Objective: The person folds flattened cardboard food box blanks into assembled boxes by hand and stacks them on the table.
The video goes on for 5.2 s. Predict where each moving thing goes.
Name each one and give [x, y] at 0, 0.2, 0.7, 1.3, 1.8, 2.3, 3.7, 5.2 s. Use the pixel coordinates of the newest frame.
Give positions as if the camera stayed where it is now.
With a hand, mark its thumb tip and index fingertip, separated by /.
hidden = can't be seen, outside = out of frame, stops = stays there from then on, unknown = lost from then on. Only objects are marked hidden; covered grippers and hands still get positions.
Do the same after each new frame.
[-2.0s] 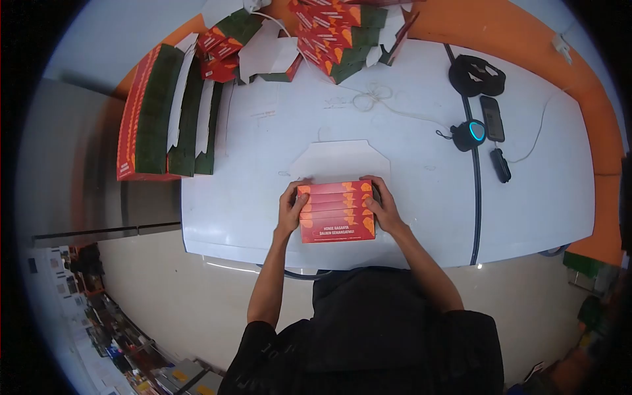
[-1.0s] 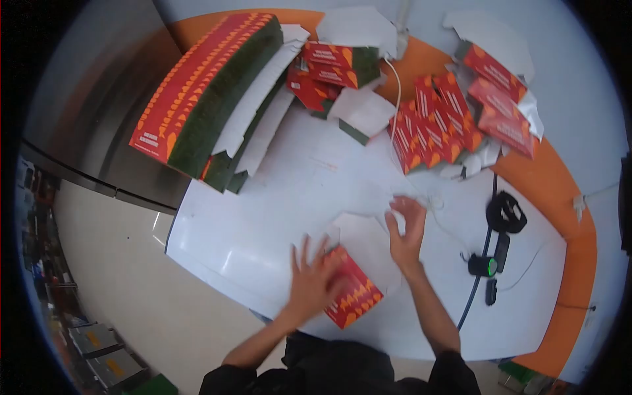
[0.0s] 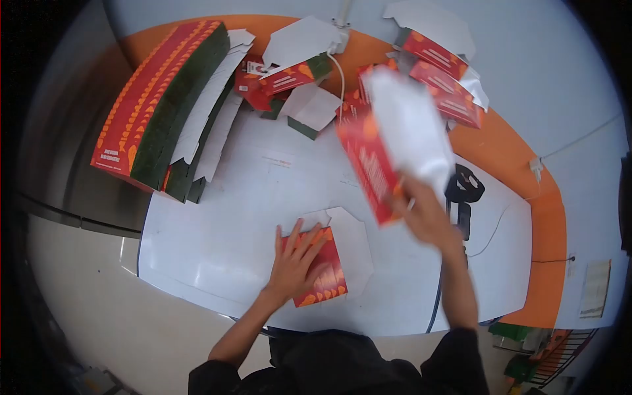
stack of nested red food boxes: [316, 265] [317, 263] [324, 267] [336, 274] [328, 272] [331, 271] [345, 288] [345, 293]
red food box with white lid: [387, 158] [382, 245] [364, 251] [355, 270] [346, 269] [350, 271] [352, 261] [351, 267]
left hand: [330, 269]/[325, 235] [343, 276]/[329, 247] [349, 279]/[342, 251] [341, 250]/[341, 233] [340, 244]/[341, 228] [340, 245]/[340, 229] [323, 268]/[306, 248] [324, 269]/[326, 256]
right hand: [389, 194]/[391, 183] [376, 264]/[375, 254] [349, 267]/[348, 258] [363, 247]/[362, 237] [348, 242]/[345, 235] [352, 248]/[355, 231] [382, 284]/[381, 266] [379, 280]/[373, 271]

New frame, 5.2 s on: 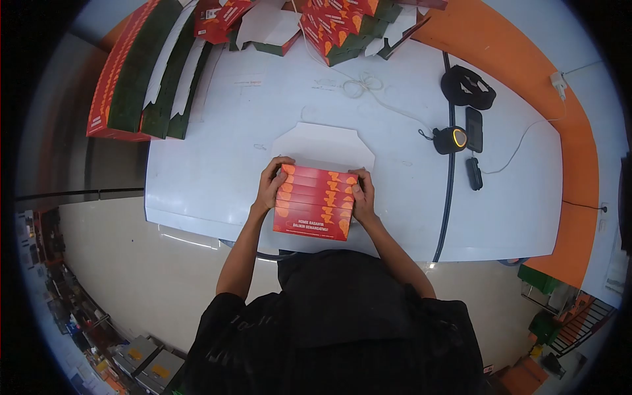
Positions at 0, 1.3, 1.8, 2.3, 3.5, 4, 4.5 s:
stack of nested red food boxes: [315, 200] [270, 214] [267, 221] [266, 224] [290, 212] [288, 217] [288, 217]
red food box with white lid: [320, 170] [294, 196] [291, 199] [287, 201] [308, 182] [308, 180] hidden
red food box with white lid: [233, 9] hidden hidden hidden hidden outside [304, 130]
left hand: [286, 173]/[291, 160] [319, 230]/[297, 189] unknown
right hand: [353, 184]/[350, 176] [337, 207]/[331, 206] [336, 213]/[329, 213] [334, 211]/[327, 211] [348, 192]/[342, 182] [369, 193]/[375, 173] [338, 172]/[344, 126]

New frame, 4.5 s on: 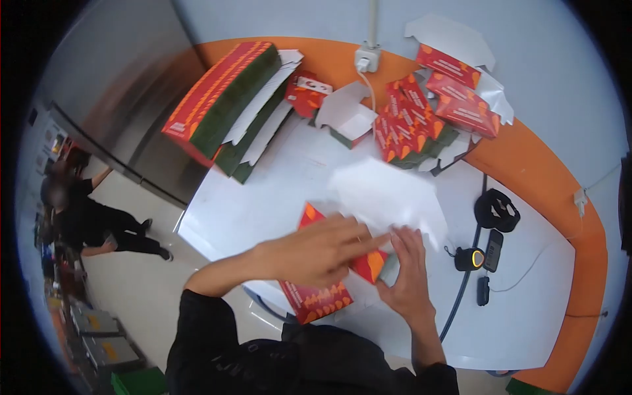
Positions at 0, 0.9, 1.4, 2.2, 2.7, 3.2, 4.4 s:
red food box with white lid: [360, 232] [396, 304] [382, 268] [352, 268] stops
left hand: [341, 263]/[382, 226] [381, 275]/[391, 257] [327, 263]/[318, 236] [329, 268]/[321, 245] [327, 266]/[319, 247] [326, 268]/[318, 248] [329, 266]/[323, 245]
right hand: [376, 272]/[394, 242] [423, 311]/[403, 307] [376, 275]/[376, 272] [351, 249]/[346, 238] [341, 245]/[338, 239] [336, 247]/[327, 235] [362, 295]/[363, 293]

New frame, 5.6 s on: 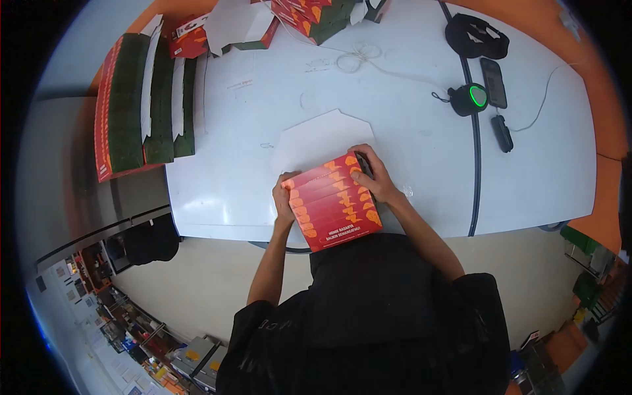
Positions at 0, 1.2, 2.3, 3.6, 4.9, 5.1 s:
stack of nested red food boxes: [332, 202] [331, 205] [307, 236] [313, 228] [304, 203] [306, 207]
red food box with white lid: [322, 166] [320, 167] hidden [310, 181] hidden hidden
red food box with white lid: [242, 26] [242, 26] [262, 179] [372, 112] [365, 182] [359, 194]
left hand: [283, 185]/[295, 175] [266, 173]/[285, 165] [202, 177]/[202, 157] [352, 218]/[315, 188] [336, 191]/[319, 159] [332, 182]/[322, 156]
right hand: [351, 174]/[350, 152] [360, 174]/[360, 147] [311, 189]/[309, 116] [392, 133]/[386, 119] [353, 193]/[345, 187] [358, 170]/[352, 156]

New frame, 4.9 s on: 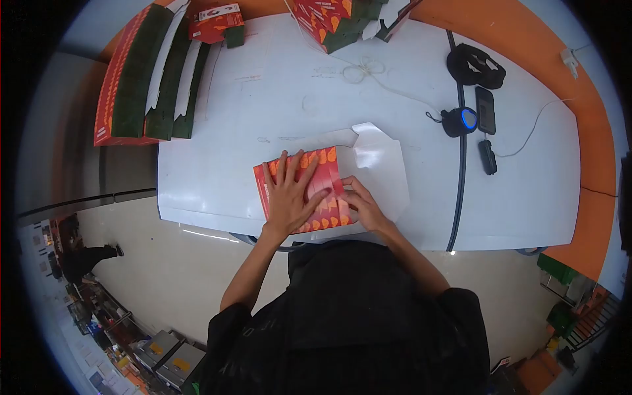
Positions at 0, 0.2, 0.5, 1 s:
stack of nested red food boxes: [296, 193] [297, 197] [300, 194] [309, 190]
red food box with white lid: [354, 185] [347, 195] stops
right hand: [342, 193]/[334, 187] [349, 172]/[345, 158] [340, 163]/[337, 155] [332, 160]/[334, 152]

